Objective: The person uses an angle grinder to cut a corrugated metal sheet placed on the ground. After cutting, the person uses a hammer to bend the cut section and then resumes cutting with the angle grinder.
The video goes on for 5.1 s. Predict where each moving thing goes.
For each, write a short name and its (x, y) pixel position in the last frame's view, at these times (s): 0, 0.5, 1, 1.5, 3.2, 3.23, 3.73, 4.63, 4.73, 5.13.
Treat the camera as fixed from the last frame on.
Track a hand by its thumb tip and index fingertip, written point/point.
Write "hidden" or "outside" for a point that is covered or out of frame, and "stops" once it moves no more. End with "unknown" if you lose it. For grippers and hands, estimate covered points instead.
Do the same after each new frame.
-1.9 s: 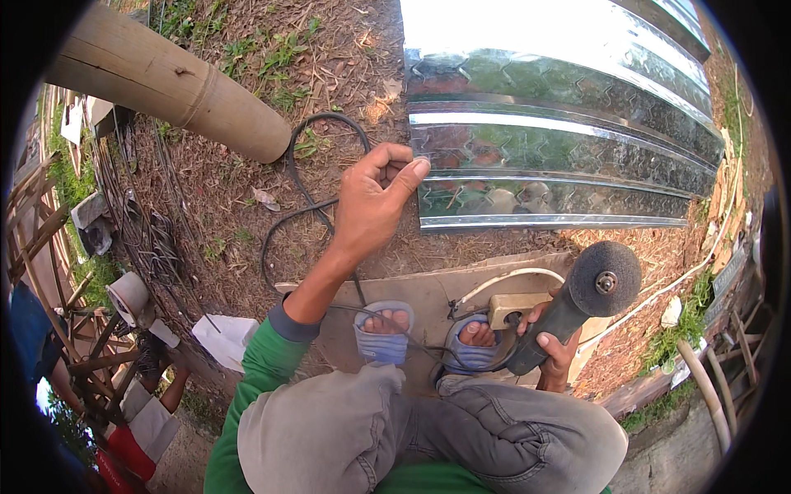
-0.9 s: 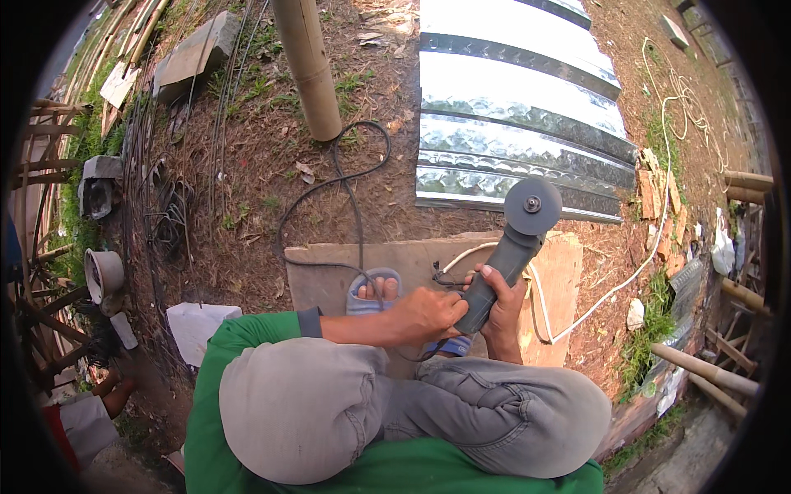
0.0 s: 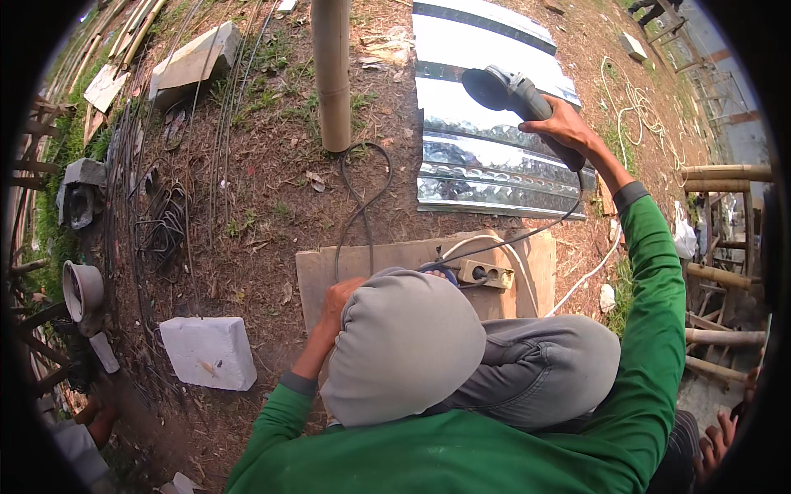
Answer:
angle grinder: (529, 104) (473, 115) (459, 121) stops
left hand: (376, 300)/(374, 291) (404, 309)/(399, 302) (400, 303)/(397, 295) (397, 304)/(397, 296) stops
right hand: (527, 132)/(529, 107) (488, 141)/(481, 114) (477, 140)/(469, 115) (473, 140)/(465, 116) stops

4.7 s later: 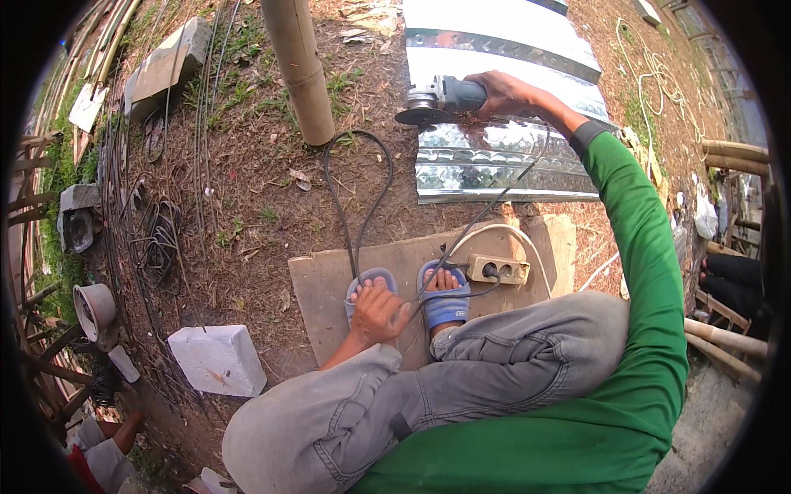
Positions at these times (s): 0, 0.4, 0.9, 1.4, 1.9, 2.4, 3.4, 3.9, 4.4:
angle grinder: (456, 96) (455, 96) (460, 96) (460, 97) (459, 97) (460, 98) (462, 108) stops
left hand: (406, 307)/(399, 304) (406, 306)/(400, 304) (406, 306)/(400, 303) (427, 295)/(424, 284) (431, 300)/(428, 287) (430, 297)/(427, 286) stops
right hand: (477, 116)/(463, 90) (477, 117)/(463, 91) (483, 117)/(469, 91) (483, 118)/(468, 91) (484, 115)/(467, 88) (486, 116)/(470, 89) (482, 137)/(470, 109) (476, 133)/(469, 113) (480, 139)/(473, 114)

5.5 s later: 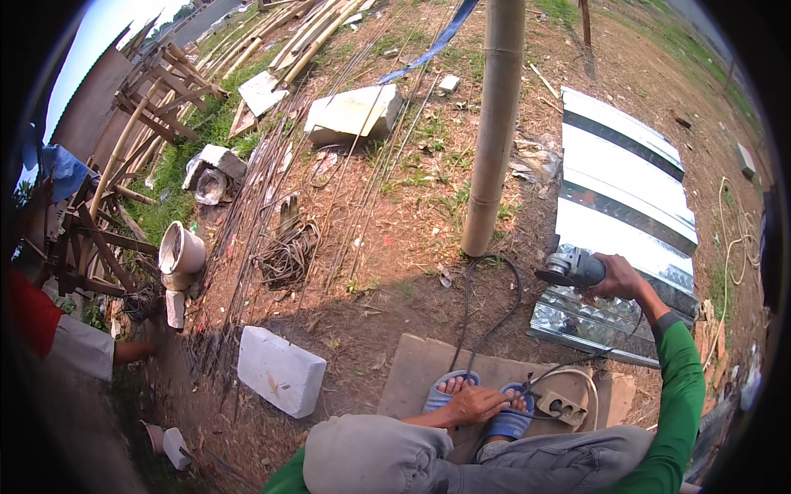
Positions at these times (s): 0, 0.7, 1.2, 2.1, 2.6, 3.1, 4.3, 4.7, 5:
angle grinder: (581, 268) (578, 265) (580, 267) (583, 267) (584, 268) (587, 269) (590, 270) (591, 272) (604, 263)
right hand: (588, 295)/(589, 266) (588, 292)/(587, 266) (590, 292)/(587, 265) (595, 292)/(590, 266) (593, 296)/(592, 267) (596, 295)/(593, 264) (598, 295)/(596, 264) (600, 297)/(598, 266) (610, 293)/(609, 263)

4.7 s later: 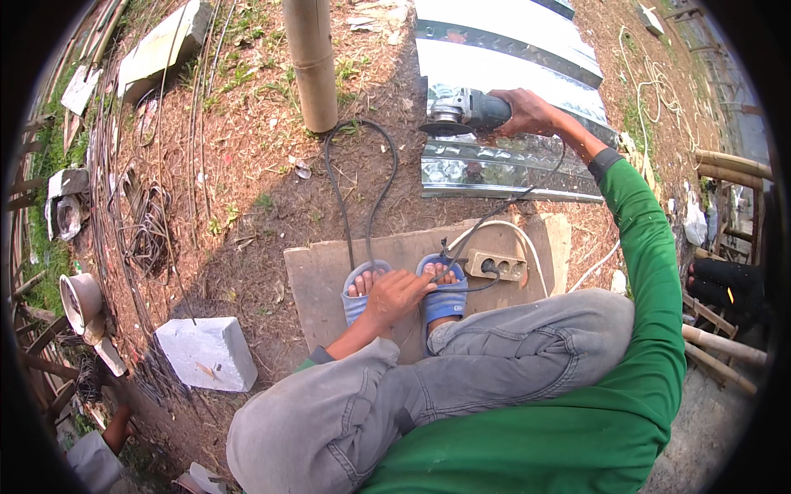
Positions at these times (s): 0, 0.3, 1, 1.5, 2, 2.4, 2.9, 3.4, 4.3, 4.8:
angle grinder: (480, 110) (493, 98) (509, 159) (491, 167) stops
left hand: (432, 288)/(431, 272) (433, 289)/(433, 273) (388, 294)/(379, 301) (400, 287)/(387, 294) stops
right hand: (500, 135)/(486, 102) (512, 130)/(500, 97) (494, 175)/(501, 173) (473, 180)/(480, 179) (468, 178)/(477, 177) (469, 179)/(478, 177) (469, 180)/(478, 179) (469, 179)/(478, 180) (470, 179)/(479, 183) (470, 179)/(481, 186)

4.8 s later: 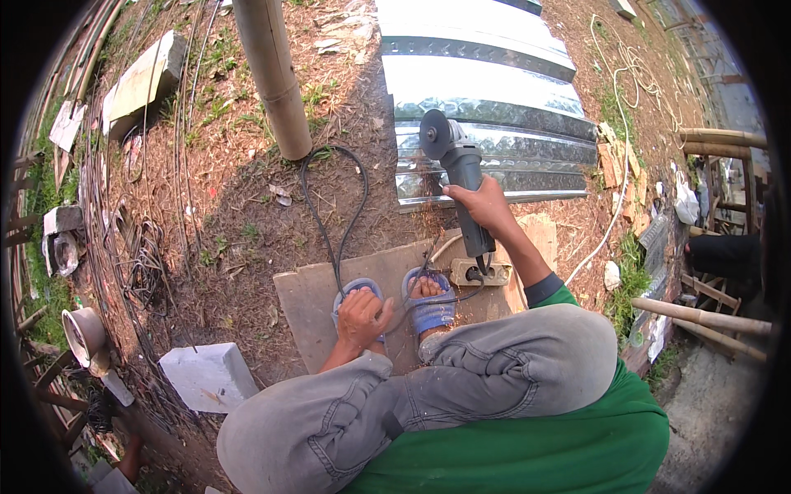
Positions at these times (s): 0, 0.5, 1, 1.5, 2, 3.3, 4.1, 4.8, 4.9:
angle grinder: (462, 173) (464, 171) (464, 172) (498, 167) (475, 163) (459, 190) (390, 236) (533, 133) (539, 131)
left hand: (389, 302)/(376, 311) (389, 303)/(378, 311) (389, 304)/(378, 312) (388, 304)/(377, 311) (387, 303)/(376, 309) (407, 282)/(404, 277) (405, 250)/(410, 230) (419, 289)/(418, 272) (419, 289)/(419, 273)
right hand: (446, 190)/(459, 195) (449, 191)/(460, 193) (450, 192)/(461, 192) (486, 189)/(495, 179) (482, 192)/(490, 161) (459, 212)/(460, 212) (413, 276)/(418, 235) (529, 174)/(526, 143) (533, 168)/(532, 138)

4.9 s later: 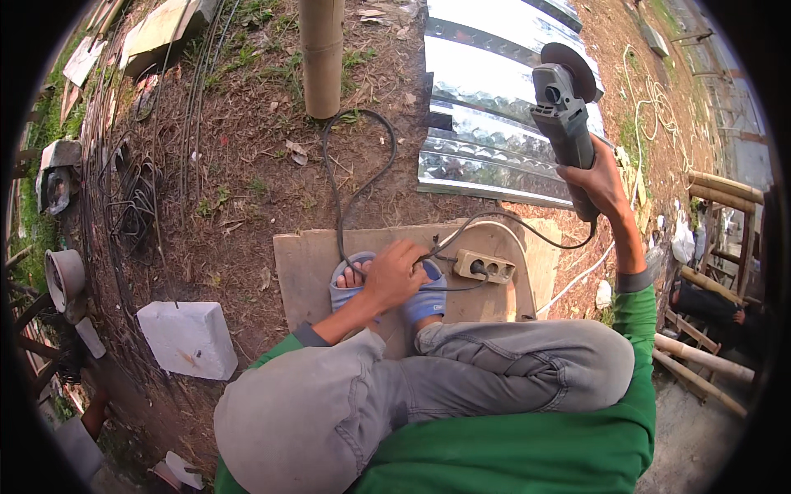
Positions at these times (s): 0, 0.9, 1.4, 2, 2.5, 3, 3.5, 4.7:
angle grinder: (569, 133) (472, 168) (462, 186) (440, 187) (438, 185) (439, 185) (442, 185) (472, 191)
black power cord: (341, 221) (333, 190) (303, 278) stops
left hand: (423, 268)/(425, 251) (336, 188)/(324, 165) (273, 308)/(261, 326) (391, 287)/(384, 284) stops
right hand: (558, 167)/(560, 139) (484, 198)/(486, 167) (479, 212)/(479, 181) (466, 208)/(463, 183) (465, 207)/(463, 182) (465, 207)/(464, 184) (466, 208)/(467, 184) (493, 214)/(490, 188)

